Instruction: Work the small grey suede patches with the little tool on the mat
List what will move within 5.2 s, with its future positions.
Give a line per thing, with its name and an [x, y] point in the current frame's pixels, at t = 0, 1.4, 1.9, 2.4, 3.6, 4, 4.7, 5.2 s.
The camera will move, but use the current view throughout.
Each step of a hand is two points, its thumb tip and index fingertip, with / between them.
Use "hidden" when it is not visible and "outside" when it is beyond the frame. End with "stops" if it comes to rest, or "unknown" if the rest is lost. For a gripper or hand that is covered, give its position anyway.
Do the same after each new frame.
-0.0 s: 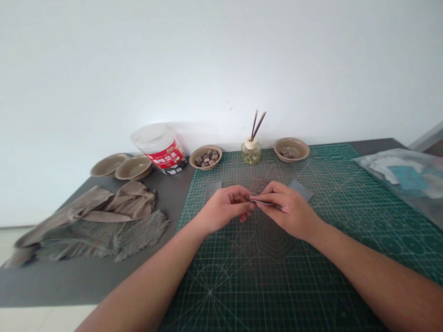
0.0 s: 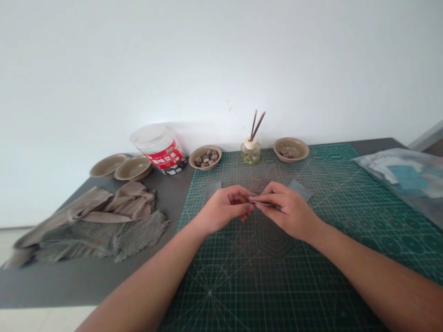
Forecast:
grey sandpaper-like patch: [266, 203] [267, 202] [267, 199] [273, 188] [270, 190] [260, 191] [247, 200] [256, 192]
small brown bead-like piece: [252, 204] [252, 206] [252, 207] [247, 193] [246, 193] [248, 195] stops
left hand: [257, 209]/[255, 202] [256, 211]/[255, 203] [255, 213]/[254, 202] [252, 199]/[246, 195] [246, 201]/[242, 192] [250, 200]/[246, 193] [247, 202]/[244, 202] [247, 206]/[245, 198]
right hand: [259, 206]/[250, 201] [260, 207]/[252, 205] [259, 208]/[257, 213] [266, 194]/[259, 188] [268, 193]/[264, 182] [277, 197]/[260, 185] [265, 209]/[246, 192] [270, 199]/[253, 184]

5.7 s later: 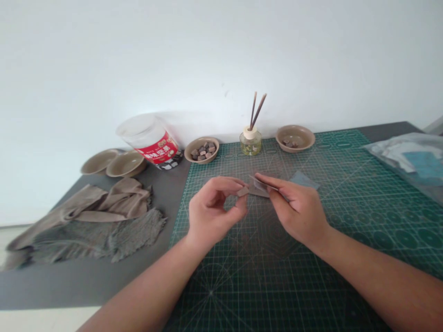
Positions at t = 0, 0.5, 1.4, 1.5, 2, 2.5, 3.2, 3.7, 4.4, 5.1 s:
grey sandpaper-like patch: [263, 184] [265, 185] [247, 199] [257, 185] [251, 194] [256, 199] [247, 227] [246, 229] [248, 230] [243, 227]
small brown bead-like piece: [242, 192] [249, 190] [248, 186] [247, 186] [241, 184] [233, 182] [253, 200] [256, 226] [256, 221] [247, 224]
left hand: [247, 199]/[242, 193] [251, 201]/[248, 188] [248, 195]/[243, 199] [249, 194]/[246, 195] [250, 195]/[242, 200] [239, 187]/[232, 187] [253, 202]/[248, 207] [246, 227]/[245, 222] [245, 225]/[246, 219] [242, 220]/[246, 214]
right hand: [273, 192]/[256, 177] [273, 190]/[257, 176] [264, 201]/[244, 187] [268, 194]/[250, 178] [265, 200]/[246, 182] [258, 200]/[248, 193] [260, 209]/[252, 202] [258, 232]/[256, 227] [255, 228]/[253, 224] [254, 231]/[250, 225]

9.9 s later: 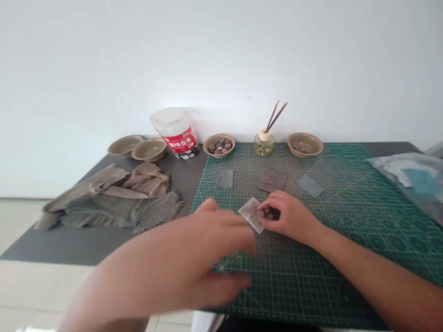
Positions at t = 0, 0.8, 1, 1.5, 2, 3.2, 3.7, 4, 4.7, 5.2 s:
small brown bead-like piece: [261, 213] [260, 214] [259, 215] [259, 211] [256, 219] [263, 211] [252, 219] [254, 213] [255, 211] [260, 207]

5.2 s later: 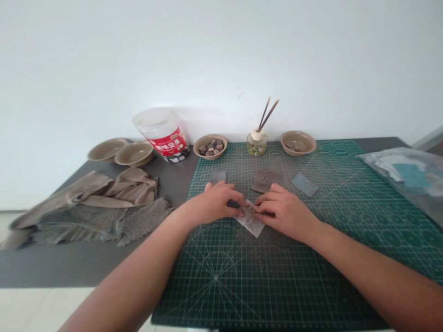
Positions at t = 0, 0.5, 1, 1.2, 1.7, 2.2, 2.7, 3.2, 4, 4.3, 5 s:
grey sandpaper-like patch: [251, 219] [250, 219] [247, 219] [250, 218] [250, 220] [250, 219] [249, 219] [250, 219] [253, 218] [251, 217] [259, 215]
small brown bead-like piece: [255, 209] [252, 213] [250, 220] [253, 211] [256, 210] [252, 210] [258, 220] [259, 216] [254, 197] [244, 191] [241, 185]
left hand: [244, 216]/[246, 210] [244, 216]/[246, 210] [244, 215]/[246, 210] [244, 216]/[246, 210] [244, 216]/[246, 210] [242, 216]/[244, 209] [242, 216]/[244, 209] [242, 216]/[245, 209] [253, 205]/[257, 195] [248, 196]/[246, 192] [244, 189]/[246, 184]
right hand: [252, 219]/[255, 223] [251, 219]/[254, 221] [254, 223]/[256, 226] [253, 218]/[256, 221] [251, 221]/[254, 223] [251, 218]/[253, 220] [253, 228]/[256, 229] [257, 218]/[261, 221] [258, 199]/[259, 196] [252, 216]/[255, 199] [257, 215]/[252, 202]

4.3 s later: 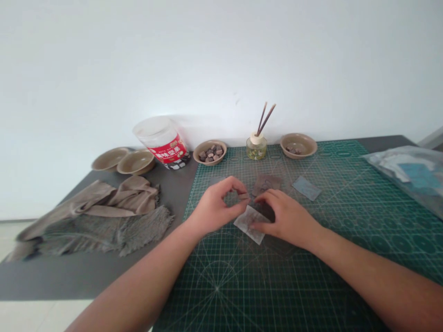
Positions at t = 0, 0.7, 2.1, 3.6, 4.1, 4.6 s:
grey sandpaper-like patch: [252, 224] [260, 221] [280, 202] [267, 210] [266, 209] [269, 205]
small brown bead-like piece: [244, 197] [241, 191] [251, 196] [252, 210] hidden hidden
left hand: [248, 202]/[246, 198] [244, 195]/[246, 189] [255, 204]/[246, 198] [258, 217]/[256, 208] stops
right hand: [253, 222]/[256, 204] [258, 221]/[253, 208] [264, 203]/[271, 203] [262, 215]/[251, 210] [262, 215]/[255, 215] [263, 213]/[264, 219]

